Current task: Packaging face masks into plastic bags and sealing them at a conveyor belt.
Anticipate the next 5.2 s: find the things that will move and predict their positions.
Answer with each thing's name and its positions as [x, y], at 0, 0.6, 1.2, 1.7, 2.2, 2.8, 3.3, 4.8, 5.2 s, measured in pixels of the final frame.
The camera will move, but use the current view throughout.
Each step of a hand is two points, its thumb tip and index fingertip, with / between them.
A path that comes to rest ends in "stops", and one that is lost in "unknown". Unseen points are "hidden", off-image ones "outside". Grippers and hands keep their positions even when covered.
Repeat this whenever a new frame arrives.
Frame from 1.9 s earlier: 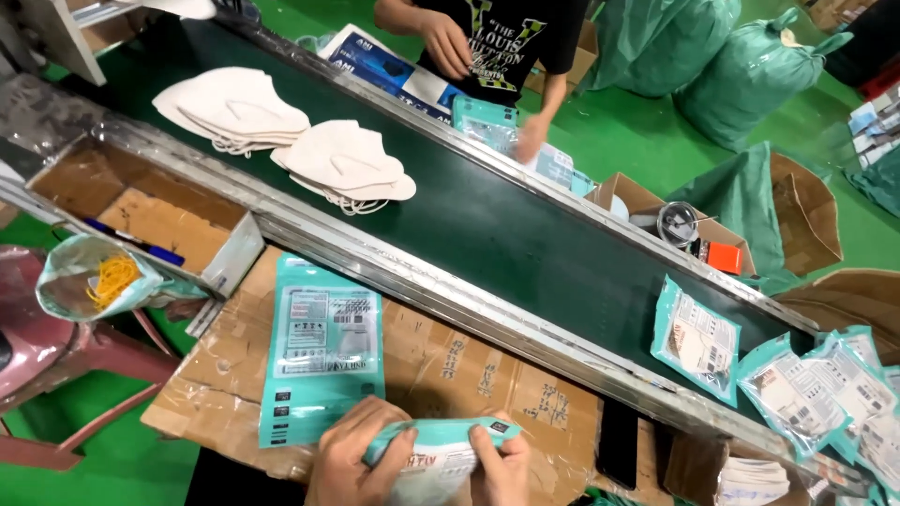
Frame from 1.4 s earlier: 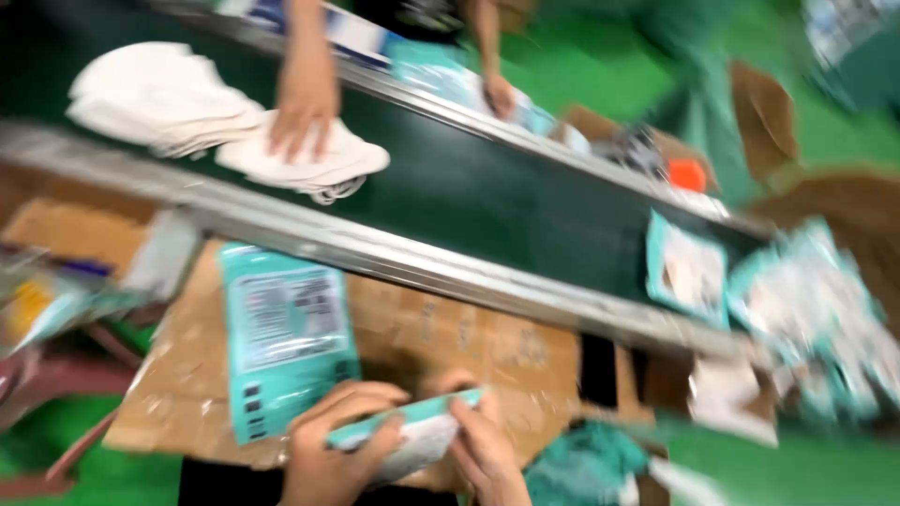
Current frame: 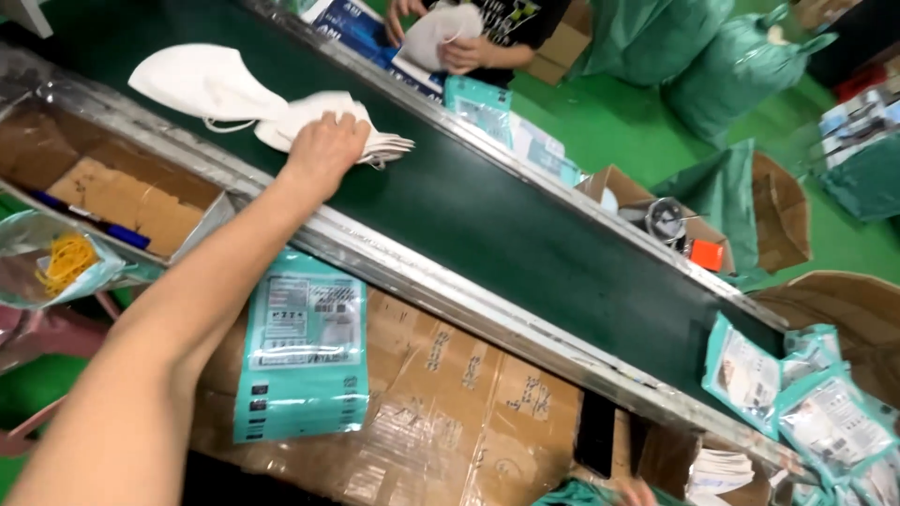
stack of white face masks: [330, 129] [477, 399] [449, 408] [447, 400] [434, 378] [363, 409] [381, 418] hidden [414, 445]
teal plastic mask pouch: [305, 337] [305, 337] [305, 337] [305, 337] [308, 312] [334, 318] [379, 310] [382, 412] [425, 436]
left hand: [353, 155]/[360, 142] [445, 451]/[432, 345] [443, 451]/[436, 373] [438, 427]/[422, 361] [310, 360]/[316, 353] [349, 368]/[346, 366] [375, 385]/[381, 374] [429, 420]/[427, 405] [385, 393]/[388, 382]

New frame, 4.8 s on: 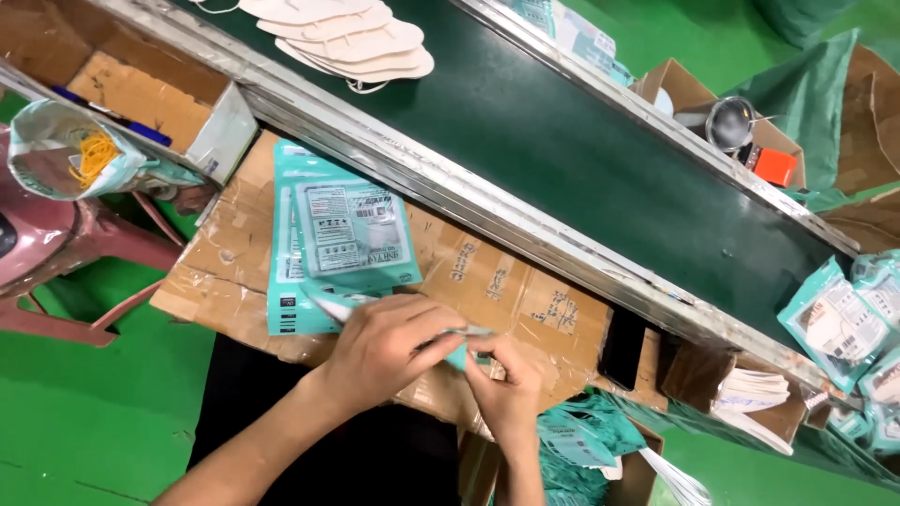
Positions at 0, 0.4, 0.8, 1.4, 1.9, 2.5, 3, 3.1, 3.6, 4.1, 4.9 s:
teal plastic mask pouch: [408, 326] [451, 351] [456, 346] [802, 272] [825, 317] stops
stack of white face masks: [352, 38] [352, 38] [352, 38] [344, 26] [518, 265] [481, 316] [514, 325] [502, 323] [476, 316] [485, 307] [408, 290]
single white face mask: hidden hidden hidden hidden [362, 29] outside hidden hidden hidden hidden hidden
left hand: [456, 337]/[455, 323] [411, 308]/[414, 298] [438, 326]/[438, 312] [378, 82]/outside [529, 302]/[544, 283] [378, 57]/[374, 42] [481, 329]/[496, 257] [462, 363]/[469, 255] [462, 359]/[456, 279] [462, 341]/[459, 283] [376, 261]/[376, 256]
right hand: [466, 350]/[474, 339] [531, 318]/[527, 318] [502, 327]/[502, 324] [721, 342]/[720, 323] [537, 309]/[571, 278] [490, 336]/[500, 319] [510, 341]/[544, 316] [505, 340]/[550, 307] [463, 347]/[508, 295] [468, 349]/[505, 312] [451, 287]/[459, 271]

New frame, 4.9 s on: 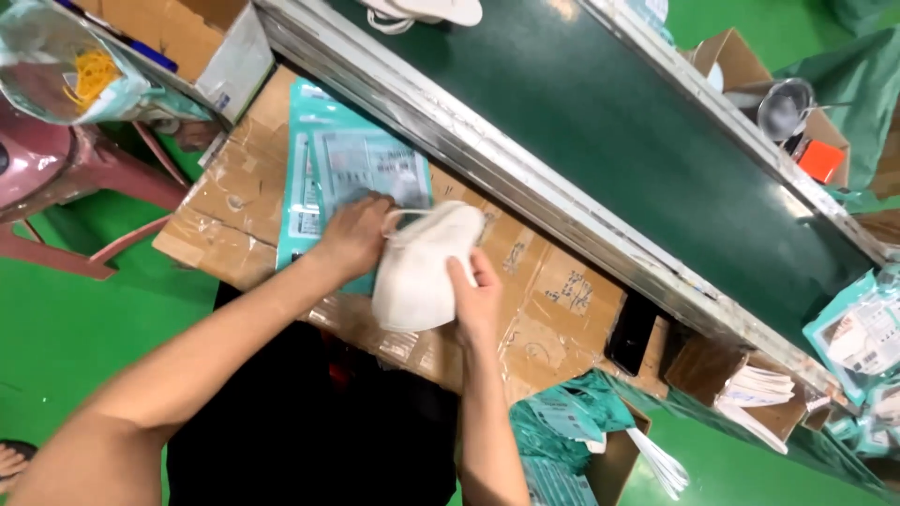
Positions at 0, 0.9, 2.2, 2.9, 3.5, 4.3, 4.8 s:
stack of white face masks: [425, 267] [426, 322] [466, 330] [470, 349] hidden hidden hidden
teal plastic mask pouch: [368, 176] [443, 224] [474, 321] [489, 335] [882, 361] hidden hidden
left hand: [389, 229]/[389, 224] [418, 274]/[415, 250] [437, 301]/[438, 284] [472, 325]/[470, 319] [424, 134]/[428, 88] [279, 209]/[272, 183] [278, 205]/[272, 181]
right hand: [464, 262]/[474, 246] [461, 285]/[479, 262] [531, 312]/[542, 298] [507, 324]/[512, 322] [685, 368]/[687, 343] [431, 293]/[435, 282] [430, 303]/[433, 288]

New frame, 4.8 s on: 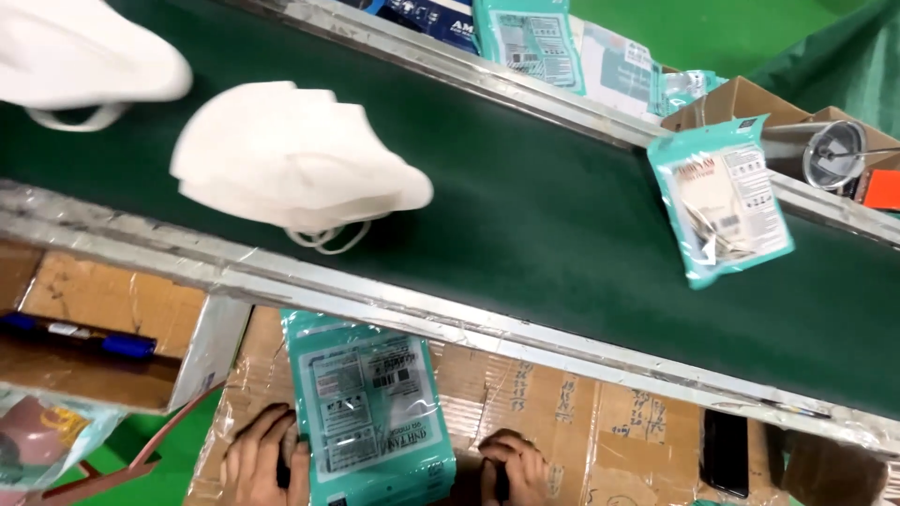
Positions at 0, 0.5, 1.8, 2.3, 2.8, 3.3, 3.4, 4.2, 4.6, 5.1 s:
stack of white face masks: [295, 157] [336, 164] [560, 443] [504, 381] [512, 426] [517, 432] [513, 433] [538, 406] outside [455, 412]
teal plastic mask pouch: [370, 408] [370, 408] [370, 408] [370, 408] [370, 408] [370, 408] [370, 408] [370, 408] [392, 392] [329, 475]
left hand: [302, 443]/[290, 416] [313, 303]/[334, 240] outside/[531, 449] [489, 451]/[507, 427] [498, 491]/[535, 477] [499, 496]/[532, 471] [499, 494]/[529, 467] outside/[503, 454] [350, 476]/[345, 462] outside
right hand: [490, 464]/[488, 452] [481, 461]/[478, 454] outside/[600, 454] outside/[648, 448] outside outside outside [563, 461]/[561, 435] outside [443, 466]/[431, 451]

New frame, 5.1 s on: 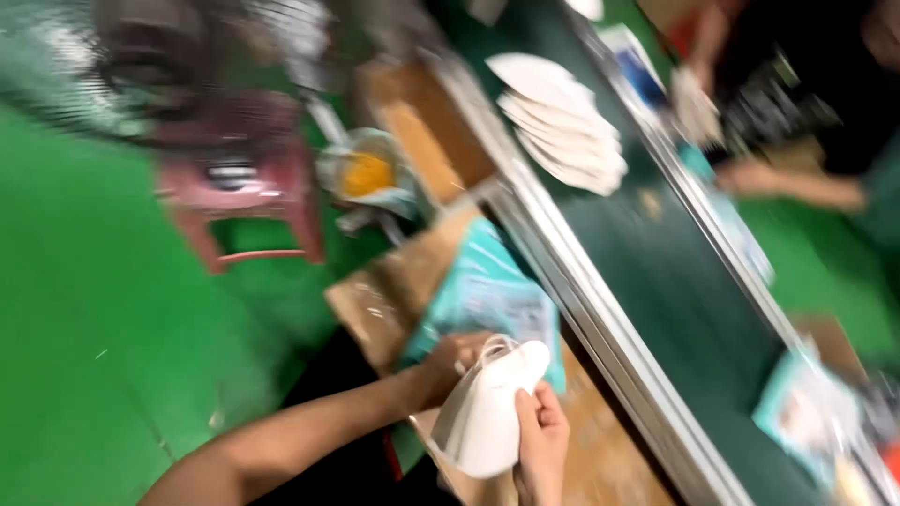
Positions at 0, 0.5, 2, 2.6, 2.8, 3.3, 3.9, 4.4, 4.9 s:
stack of white face masks: [489, 408] [514, 470] [517, 389] [532, 441] [538, 464] [544, 483] outside hidden hidden
teal plastic mask pouch: [499, 316] [571, 389] [510, 379] [580, 464] [554, 455] [560, 478] outside hidden hidden
stack of white face masks: [562, 126] [562, 126] [562, 126] [562, 126] [562, 126] [562, 126] [562, 126] [683, 363] [609, 494]
left hand: [502, 377]/[512, 363] [552, 427]/[560, 422] [487, 457]/[497, 425] [542, 448]/[553, 436] [488, 397]/[496, 389] [516, 433]/[517, 427] [642, 357]/[686, 310] [616, 374]/[663, 373] outside/[589, 426]
right hand: [521, 394]/[516, 382] [544, 453]/[559, 454] [534, 450]/[540, 432] [588, 493]/[610, 483] [629, 504]/[653, 496] [609, 490]/[605, 495] outside outside [558, 504]/[628, 493]

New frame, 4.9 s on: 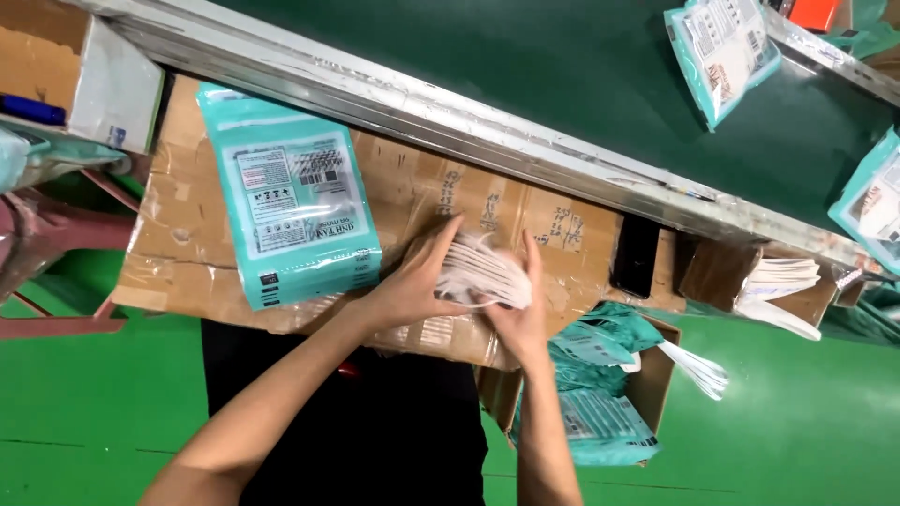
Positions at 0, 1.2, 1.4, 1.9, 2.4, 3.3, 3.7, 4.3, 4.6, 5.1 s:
stack of white face masks: [482, 274] [374, 285] [368, 290] [402, 288] [387, 262] [400, 340] [410, 363] [425, 368] [429, 369] [413, 352]
teal plastic mask pouch: [291, 197] [279, 190] [286, 210] [356, 212] [302, 204] [383, 355] [399, 377] [411, 378] [407, 381] [416, 350]
left hand: [471, 314]/[454, 208] [325, 268]/[331, 255] [333, 267]/[330, 262] [387, 302]/[374, 290] [367, 268]/[368, 251] [370, 327]/[370, 307] [358, 334]/[365, 321] [389, 345]/[388, 329] [409, 360]/[399, 346] [392, 310]/[391, 284]
right hand: [472, 295]/[528, 235] [418, 264]/[417, 245] [388, 265]/[391, 244] [422, 262]/[430, 249] [422, 282]/[412, 268] [503, 286]/[520, 266] [523, 274]/[516, 272] [493, 288]/[488, 283] [470, 317]/[469, 314] [474, 326]/[473, 309]

